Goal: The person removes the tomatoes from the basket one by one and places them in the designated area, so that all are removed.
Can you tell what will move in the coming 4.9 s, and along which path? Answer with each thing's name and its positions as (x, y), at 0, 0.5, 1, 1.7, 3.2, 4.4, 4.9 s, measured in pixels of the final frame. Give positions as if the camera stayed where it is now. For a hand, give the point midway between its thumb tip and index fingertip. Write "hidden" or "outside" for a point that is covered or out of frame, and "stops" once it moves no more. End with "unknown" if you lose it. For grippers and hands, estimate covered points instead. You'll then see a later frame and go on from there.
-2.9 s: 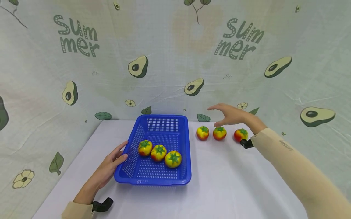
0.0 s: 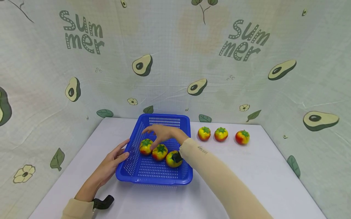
yellow-red toy tomato: (146, 147) (146, 147) (146, 147) (148, 141) (189, 125) (210, 136) (210, 142)
right hand: (145, 142) (142, 146) (143, 148) (145, 143) (188, 125) (210, 136) (210, 143)

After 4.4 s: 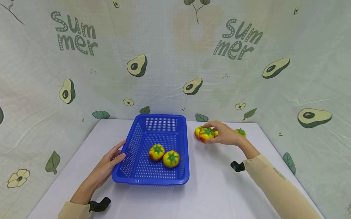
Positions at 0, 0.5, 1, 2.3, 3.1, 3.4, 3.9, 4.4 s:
yellow-red toy tomato: (206, 135) (206, 141) (207, 146) (205, 151) (201, 152) stops
right hand: (206, 136) (206, 142) (206, 147) (205, 152) (206, 148) (205, 143) (193, 133) (177, 139)

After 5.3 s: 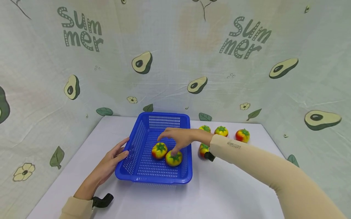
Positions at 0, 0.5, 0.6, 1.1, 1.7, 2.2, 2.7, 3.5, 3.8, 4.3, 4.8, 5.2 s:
yellow-red toy tomato: (160, 150) (160, 150) (160, 150) (160, 150) (156, 151) (154, 148) (161, 140) (202, 132) (215, 134) (228, 141) (231, 146) (229, 148)
right hand: (164, 149) (160, 149) (159, 148) (156, 150) (155, 155) (153, 152) (160, 143) (202, 135) (215, 137) (228, 143) (230, 149) (229, 151)

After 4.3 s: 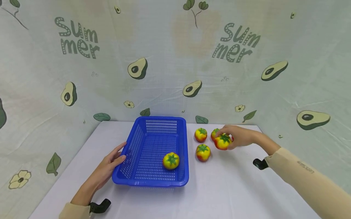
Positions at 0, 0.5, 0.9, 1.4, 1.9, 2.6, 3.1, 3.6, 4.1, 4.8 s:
yellow-red toy tomato: (223, 142) (225, 147) (224, 149) stops
right hand: (223, 144) (226, 150) (225, 152) (224, 153) (225, 153) (224, 144) (204, 138) (183, 145) (174, 154) (169, 163)

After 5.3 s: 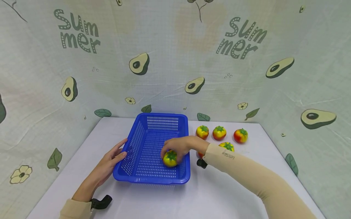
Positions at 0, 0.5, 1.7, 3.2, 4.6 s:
mostly yellow toy tomato: (170, 159) (169, 159) (208, 132) (248, 148) (248, 150)
right hand: (169, 164) (168, 164) (207, 135) (248, 150) (248, 152)

